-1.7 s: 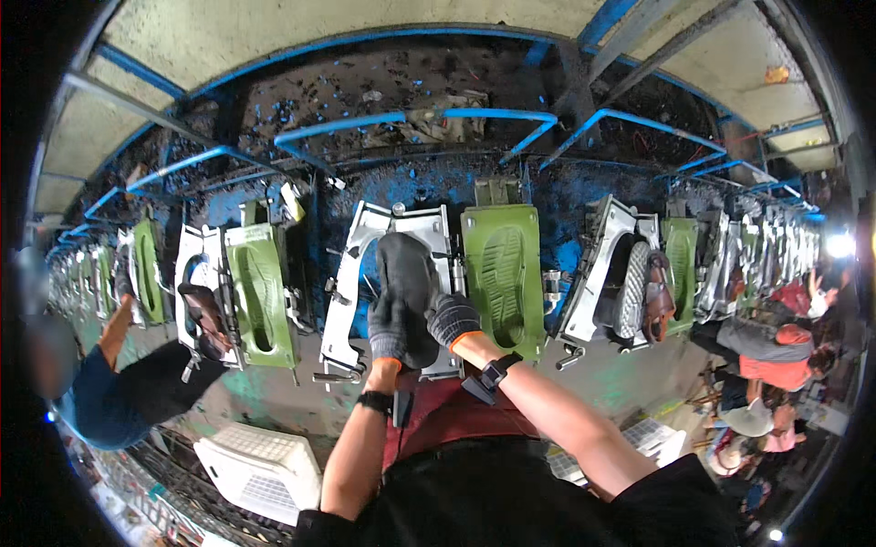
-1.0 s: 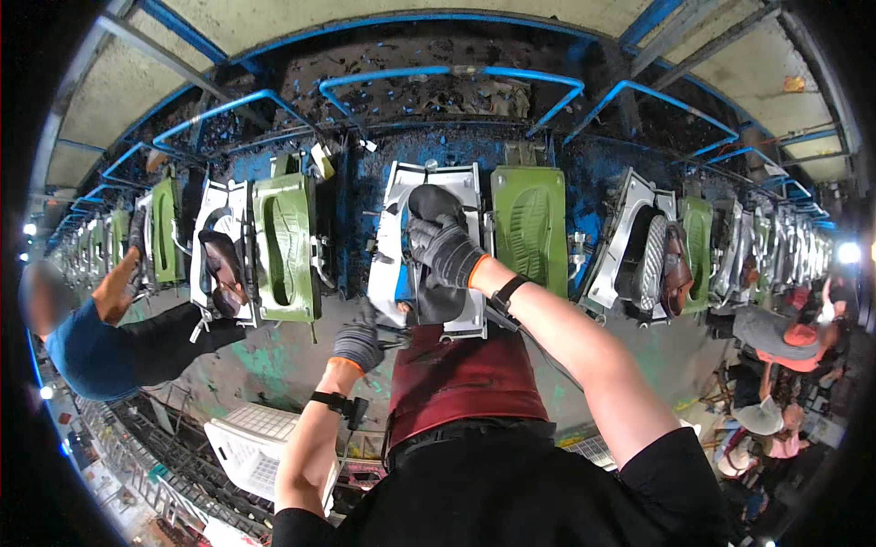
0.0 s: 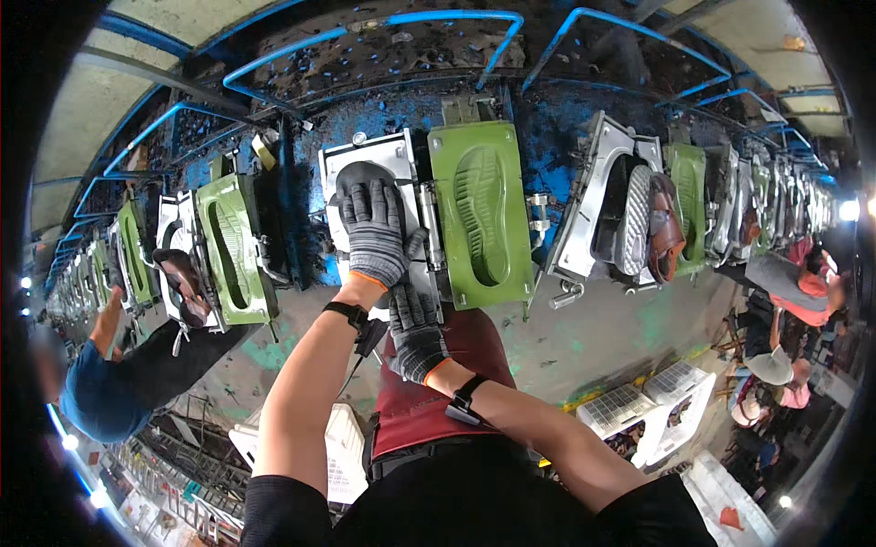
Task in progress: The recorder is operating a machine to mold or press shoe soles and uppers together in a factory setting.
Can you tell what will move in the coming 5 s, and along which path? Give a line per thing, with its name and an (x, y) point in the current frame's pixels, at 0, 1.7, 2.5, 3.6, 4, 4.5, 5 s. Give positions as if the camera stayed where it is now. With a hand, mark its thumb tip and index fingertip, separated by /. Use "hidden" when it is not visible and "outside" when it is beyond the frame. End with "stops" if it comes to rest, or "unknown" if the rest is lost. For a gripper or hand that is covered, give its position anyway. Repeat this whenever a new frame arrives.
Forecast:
brown shoe upper with dark insole: (664, 228) (658, 223) (664, 157) (630, 213) (614, 211) (634, 215) (643, 209)
hinged silver mold frame: (593, 205) (593, 205) (593, 205) (593, 205) (593, 205) (583, 208) (635, 214)
textured silver shoe last: (632, 220) (626, 212) (604, 229) hidden hidden hidden hidden
left hand: (416, 230)/(387, 186) (644, 280)/(658, 268) (629, 226)/(623, 197) (615, 177)/(606, 172) (598, 238)/(590, 221) (572, 308)/(548, 249) (635, 235)/(622, 212)
right hand: (390, 351)/(395, 294) (657, 285)/(660, 277) (667, 195)/(669, 196) (633, 210)/(636, 206) (634, 217)/(631, 210) (625, 214)/(615, 210) (625, 243)/(626, 214)

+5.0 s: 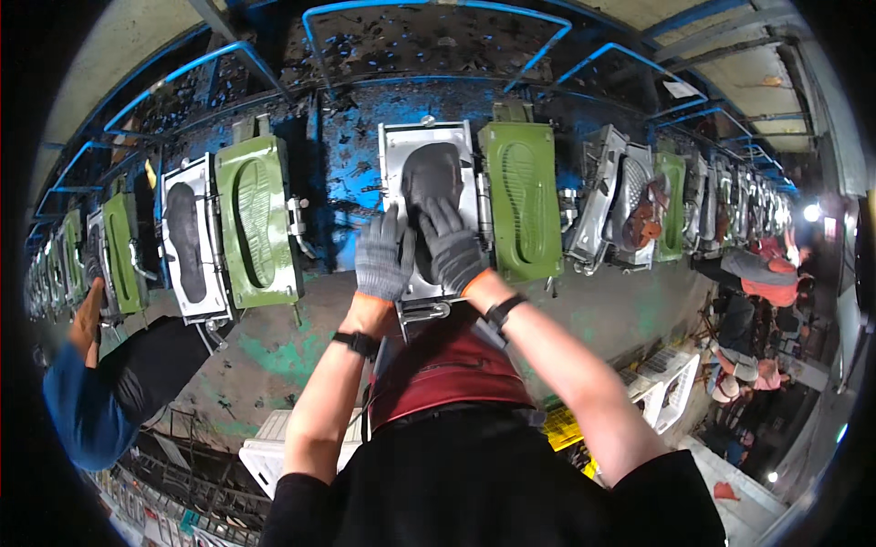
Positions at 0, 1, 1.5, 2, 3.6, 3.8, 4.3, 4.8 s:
brown shoe upper with dark insole: (645, 216) (645, 216) (645, 216) (645, 216) (616, 221) (621, 226) (617, 198) (629, 197)
hinged silver mold frame: (427, 212) (429, 214) (422, 215) (451, 205) stops
left hand: (413, 236)/(396, 211) (468, 203)/(446, 161) (356, 190)/(378, 204) (537, 199)/(529, 174) (597, 210)/(580, 204) (611, 207)/(597, 198) (611, 193)/(596, 188) (606, 259)/(593, 237)
right hand: (421, 247)/(418, 214) (441, 333)/(438, 323) (462, 336)/(442, 316) (597, 270)/(596, 267) (619, 212)/(618, 211) (623, 217)/(625, 220) (621, 228)/(620, 228) (616, 213)/(608, 208)

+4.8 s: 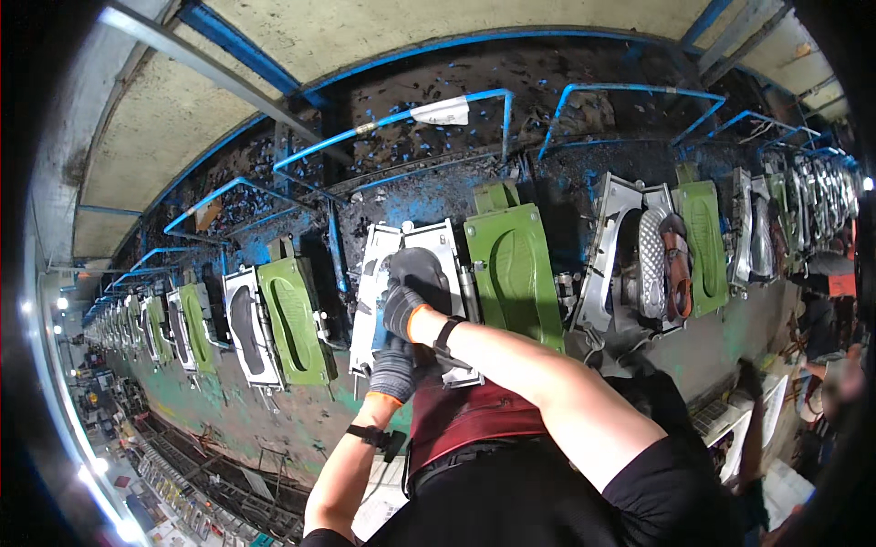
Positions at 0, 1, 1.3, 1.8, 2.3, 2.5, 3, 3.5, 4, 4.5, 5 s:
brown shoe upper with dark insole: (422, 294) (415, 309) (419, 298) (430, 315) (418, 308) (434, 307) stops
brown shoe upper with dark insole: (675, 267) (675, 267) (675, 267) (675, 267) (675, 267) (675, 267) (675, 267) (687, 271) (692, 249) (653, 232) (649, 292)
hinged silver mold frame: (390, 298) (413, 313) (426, 310) (426, 310) (423, 305) (454, 301) (432, 306) stops
textured silver shoe last: (652, 263) (652, 263) (652, 263) (652, 263) (652, 263) (652, 263) (652, 263) (654, 258) (662, 251) (644, 323) hidden
left hand: (417, 363)/(408, 337) (414, 305)/(408, 283) (450, 305)/(431, 274) (453, 285)/(428, 251) (464, 293)/(438, 259) (393, 267)/(379, 262) (385, 305)/(369, 295) (656, 323)/(669, 305) (677, 263)/(661, 240) (640, 304)/(630, 283) (615, 266)/(609, 270)
right hand: (406, 315)/(404, 308) (434, 393)/(448, 350) (438, 397)/(451, 354) (439, 409)/(454, 359) (467, 414)/(459, 388) (483, 403)/(464, 381) (470, 400)/(452, 384) (670, 328)/(671, 325) (693, 275)/(694, 272) (639, 279)/(637, 273) (644, 287)/(652, 287)

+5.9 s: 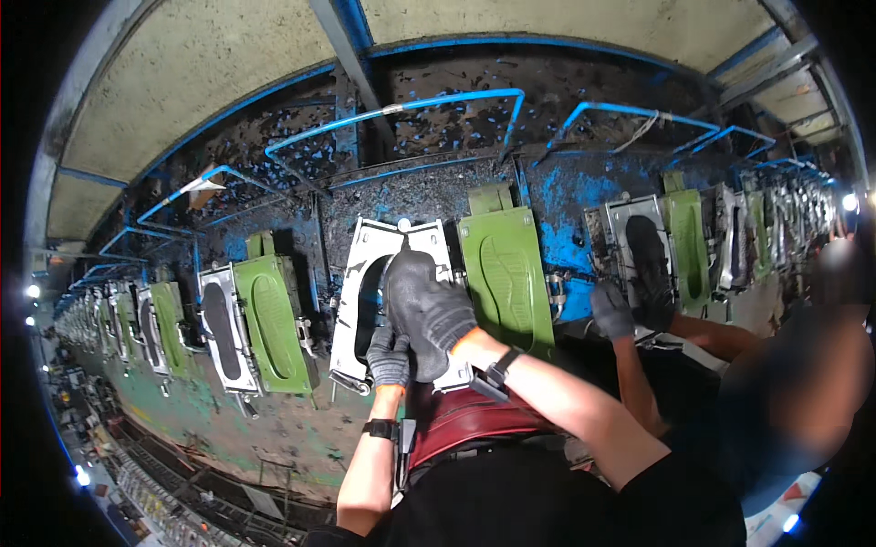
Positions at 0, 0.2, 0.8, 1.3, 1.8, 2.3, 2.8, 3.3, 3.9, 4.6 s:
brown shoe upper with dark insole: (415, 308) (424, 301) (412, 324) (402, 332) (426, 313) (402, 320) (400, 313) (408, 316) stops
hinged silver mold frame: (375, 297) (382, 299) (419, 308) (414, 315) (414, 309) stops
left hand: (406, 331)/(396, 318) (408, 340)/(396, 321) (415, 392)/(397, 361) (401, 290)/(391, 266) (434, 294)/(420, 270) (420, 301)/(409, 271) (417, 355)/(418, 341) (406, 335)/(410, 342) (399, 282)/(384, 274) (446, 306)/(429, 262)
right hand: (415, 315)/(421, 298) (388, 321)/(382, 314) (409, 305)/(406, 299) (413, 394)/(430, 344) (428, 411)/(437, 358) (441, 384)/(442, 355) (436, 355)/(428, 340) (429, 369)/(430, 342) (431, 408)/(435, 363) (434, 403)/(432, 359)

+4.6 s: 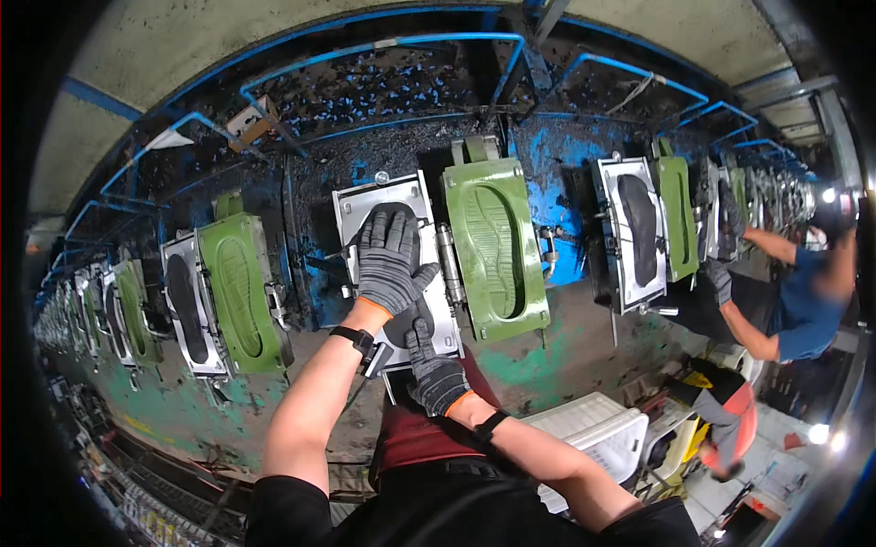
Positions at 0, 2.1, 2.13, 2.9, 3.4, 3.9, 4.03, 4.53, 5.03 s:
left hand: (429, 266)/(409, 218) (406, 285)/(390, 260) (410, 291)/(396, 267) (658, 382)/(649, 372) (726, 387)/(719, 384) (750, 313)/(748, 310) (763, 300)/(762, 297) (800, 246)/(798, 244) (798, 227)/(796, 225)
right hand: (418, 378)/(413, 329) (467, 394)/(464, 377) (480, 396)/(477, 382) (633, 433)/(625, 435) (681, 431)/(678, 432) (722, 374)/(721, 376) (746, 357)/(745, 357) (783, 297)/(780, 299) (794, 231)/(794, 230)

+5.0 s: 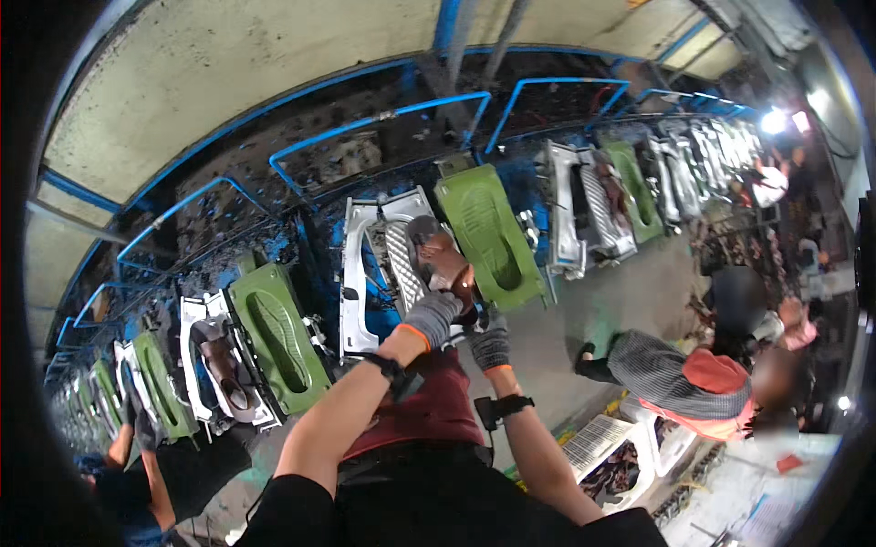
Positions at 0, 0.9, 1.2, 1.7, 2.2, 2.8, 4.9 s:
brown shoe upper with dark insole: (443, 264) (421, 186) (401, 290) (396, 286) (412, 260) (415, 253) (404, 255)
hinged silver mold frame: (376, 273) (376, 273) (376, 273) (376, 273) (376, 273) (376, 270) (414, 271)
textured silver shoe last: (404, 267) (418, 282) hidden hidden hidden hidden hidden
left hand: (453, 316)/(454, 308) (434, 284)/(415, 262) (398, 359)/(388, 350) (391, 291)/(387, 290) (390, 253)/(383, 251) (414, 327)/(393, 305) (426, 301)/(430, 296)
right hand: (465, 322)/(477, 313) (433, 238)/(448, 244) (438, 365)/(438, 362) (425, 296)/(436, 294) (436, 292)/(441, 285) (387, 285)/(382, 281) (448, 301)/(437, 290)

